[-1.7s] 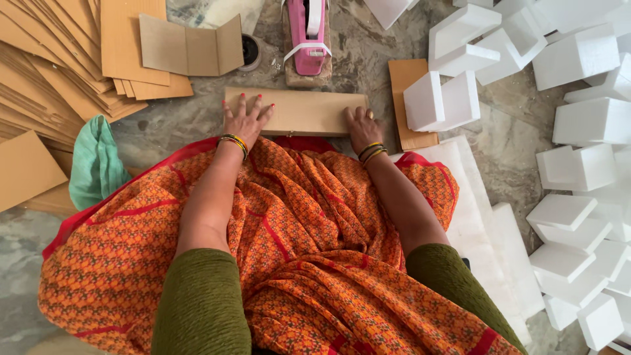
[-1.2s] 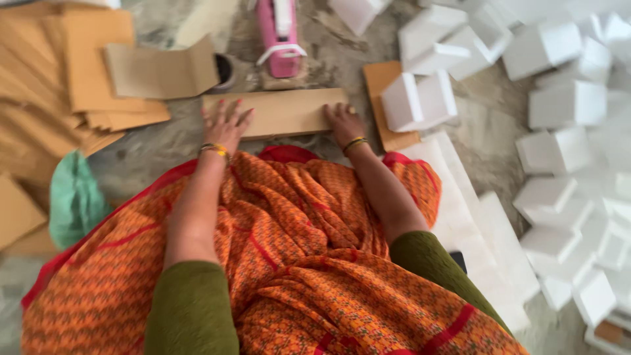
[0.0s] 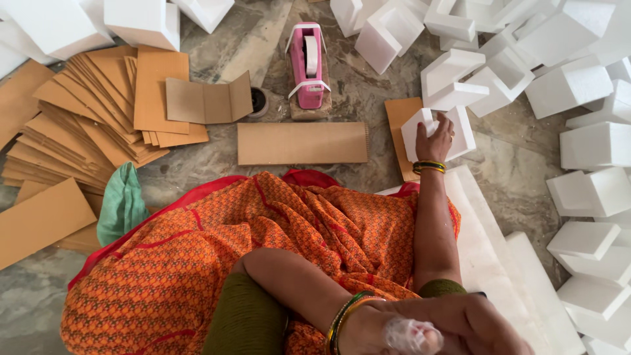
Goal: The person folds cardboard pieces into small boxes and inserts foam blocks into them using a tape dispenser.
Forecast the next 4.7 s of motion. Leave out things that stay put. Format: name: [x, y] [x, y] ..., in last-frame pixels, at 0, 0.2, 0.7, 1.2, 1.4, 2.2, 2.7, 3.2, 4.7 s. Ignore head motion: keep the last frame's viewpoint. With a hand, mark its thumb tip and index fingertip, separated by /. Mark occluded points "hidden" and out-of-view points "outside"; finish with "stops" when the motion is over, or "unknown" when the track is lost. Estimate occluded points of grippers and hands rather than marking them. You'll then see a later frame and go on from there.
white U-shaped foam block: [438, 133] [440, 130] [434, 132] [446, 128] [438, 112] [321, 140] [304, 144] [326, 134] [308, 149]
brown corrugated cardboard strip: [302, 143] [302, 143] [302, 143] [302, 143] [302, 143] [302, 143] [243, 147] [261, 153] hidden
left hand: [417, 343]/outside [409, 342]/outside [393, 338]/[462, 346] [393, 342]/[459, 348] [401, 336]/[475, 352] [226, 140]/[226, 136] [238, 146]/[239, 142] [252, 153]/[244, 147] [292, 152]/[278, 138]
right hand: [421, 126]/[439, 114] [422, 125]/[441, 113] [453, 132]/[486, 121] [464, 136]/[479, 126] [461, 125]/[477, 118] [346, 146]/[356, 127] [323, 153]/[329, 123] [346, 148]/[355, 120] [353, 142]/[357, 136]

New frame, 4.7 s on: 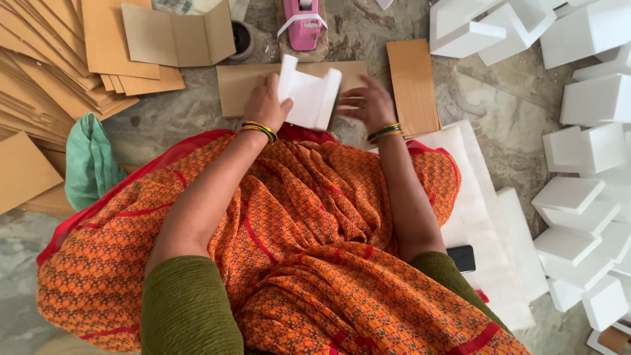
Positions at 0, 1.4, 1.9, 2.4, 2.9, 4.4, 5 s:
white U-shaped foam block: [309, 96] [291, 97] [298, 103] [297, 111] [296, 111] [302, 110] [303, 115]
orange cardboard liner strip: [413, 87] [413, 87] [413, 87] [413, 87] [416, 83] [298, 120] [299, 120]
left hand: [290, 100]/[274, 81] [272, 69]/[279, 62] [289, 94]/[288, 71] [288, 98]/[288, 77] [289, 98]/[286, 78] [289, 106]/[282, 85] [285, 106]/[278, 86]
right hand: [362, 88]/[365, 80] [303, 132]/[327, 65] [304, 138]/[327, 74] [368, 87]/[400, 56] [394, 110]/[440, 78] [294, 139]/[297, 133] [331, 115]/[328, 112]

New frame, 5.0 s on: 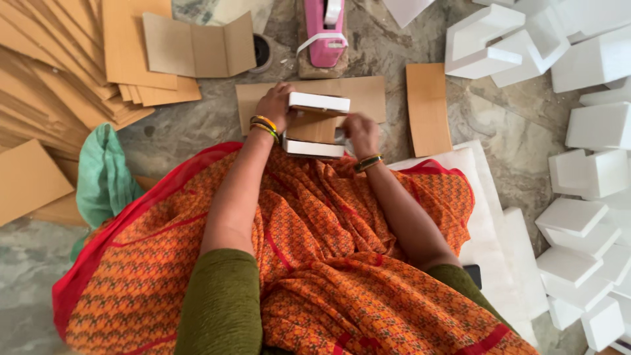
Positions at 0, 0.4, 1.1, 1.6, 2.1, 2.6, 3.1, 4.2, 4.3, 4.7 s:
white U-shaped foam block: [317, 122] [315, 124] [315, 119] [317, 118] [318, 121] [319, 108] [322, 106] [321, 106] [324, 105] [329, 107]
orange cardboard liner strip: [314, 127] [314, 128] [316, 121] [319, 124] [322, 127] [324, 112] [329, 110] [326, 112] [328, 110] [336, 108]
left hand: [299, 113]/[294, 93] [297, 115]/[294, 93] [305, 91]/[313, 86] [314, 115]/[315, 89] [321, 109]/[324, 97] [317, 89]/[314, 59] [325, 89]/[324, 72] [333, 96]/[325, 75] [333, 93]/[325, 74] [328, 96]/[324, 77]
right hand: [343, 123]/[340, 121] [344, 121]/[351, 80] [345, 112]/[351, 108] [343, 108]/[350, 105] [334, 110]/[336, 90] [339, 96]/[341, 76] [341, 80]/[342, 68] [334, 102]/[331, 105] [332, 107]/[330, 108] [335, 58]/[339, 61]

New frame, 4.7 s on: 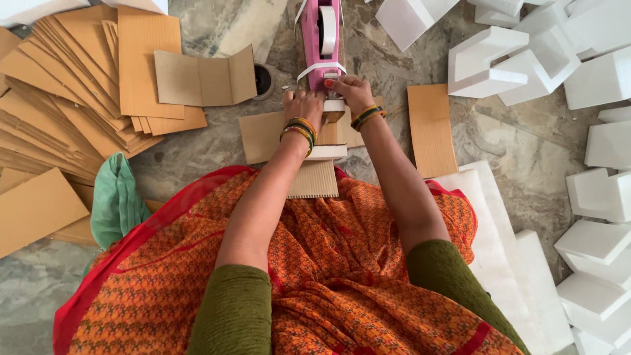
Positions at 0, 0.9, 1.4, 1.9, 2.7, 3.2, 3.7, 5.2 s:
white U-shaped foam block: [325, 129] [324, 132] [332, 135] [331, 131] [334, 127] [332, 131] [332, 133] [357, 106]
orange cardboard liner strip: [330, 132] [326, 136] [334, 140] [326, 135] [332, 133] [329, 135] [329, 137] [375, 128]
left hand: [325, 119]/[320, 102] [317, 107]/[322, 97] [327, 106]/[330, 98] [311, 49]/[310, 58] [317, 121]/[292, 88] [320, 113]/[303, 85] [321, 95]/[315, 94] [336, 119]/[346, 69]
right hand: [331, 83]/[335, 85] [333, 125]/[332, 111] [340, 127]/[340, 104] [335, 117]/[333, 99] [339, 112]/[336, 93] [340, 115]/[337, 99] [339, 118]/[338, 102] [388, 109]/[383, 89]

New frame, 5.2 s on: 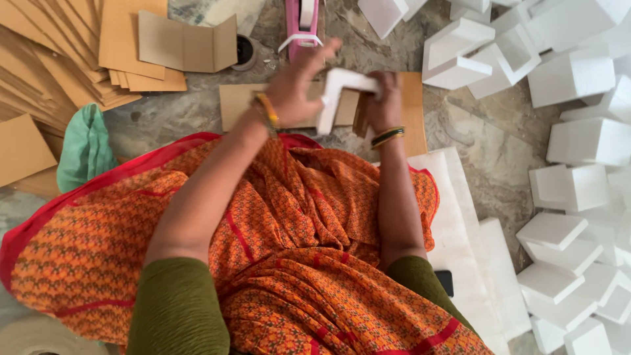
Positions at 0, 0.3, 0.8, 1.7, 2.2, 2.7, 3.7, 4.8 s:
white U-shaped foam block: [345, 91] [340, 95] [327, 133] [305, 113] [302, 105] [304, 103] [298, 112] [303, 112]
brown corrugated cardboard strip: hidden [334, 22] [324, 88] hidden hidden hidden hidden hidden
orange cardboard liner strip: [361, 114] [340, 136] [322, 155] [303, 118] [302, 111] [302, 108] [296, 117] [302, 117]
left hand: [324, 97]/[336, 44] [297, 106]/[264, 27] [310, 117]/[317, 86] [311, 100]/[304, 76] [315, 91]/[303, 75] [316, 89]/[305, 71] [303, 98]/[300, 83] [297, 90]/[301, 79]
right hand: [375, 96]/[371, 75] [362, 91]/[358, 80] [344, 109]/[345, 75] [312, 102]/[313, 93] [338, 72]/[335, 64] [324, 67]/[325, 67] [333, 85]/[330, 81] [310, 105]/[310, 82]

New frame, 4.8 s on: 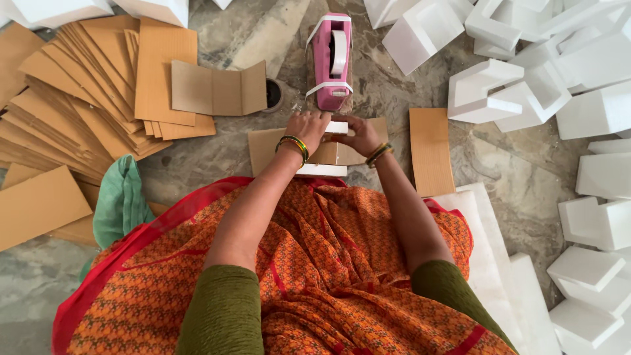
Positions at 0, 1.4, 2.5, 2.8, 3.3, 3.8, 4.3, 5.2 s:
white U-shaped foam block: [325, 149] [345, 155] [343, 157] [345, 155] [348, 157] [345, 151] [330, 129] [327, 134]
orange cardboard liner strip: [324, 153] [341, 156] [341, 162] [341, 159] [344, 160] [340, 154] [332, 132] [329, 145]
left hand: [320, 129]/[324, 118] [323, 75]/[318, 85] [330, 144]/[323, 108] [336, 141]/[325, 116] [331, 113]/[325, 118] [320, 123]/[318, 128] [317, 128]/[304, 117] [312, 125]/[320, 109]
right hand: [333, 142]/[332, 120] [350, 141]/[349, 125] [354, 145]/[347, 125] [355, 145]/[349, 125] [355, 144]/[350, 127] [361, 139]/[359, 121] [353, 152]/[368, 121] [346, 87]/[347, 84]

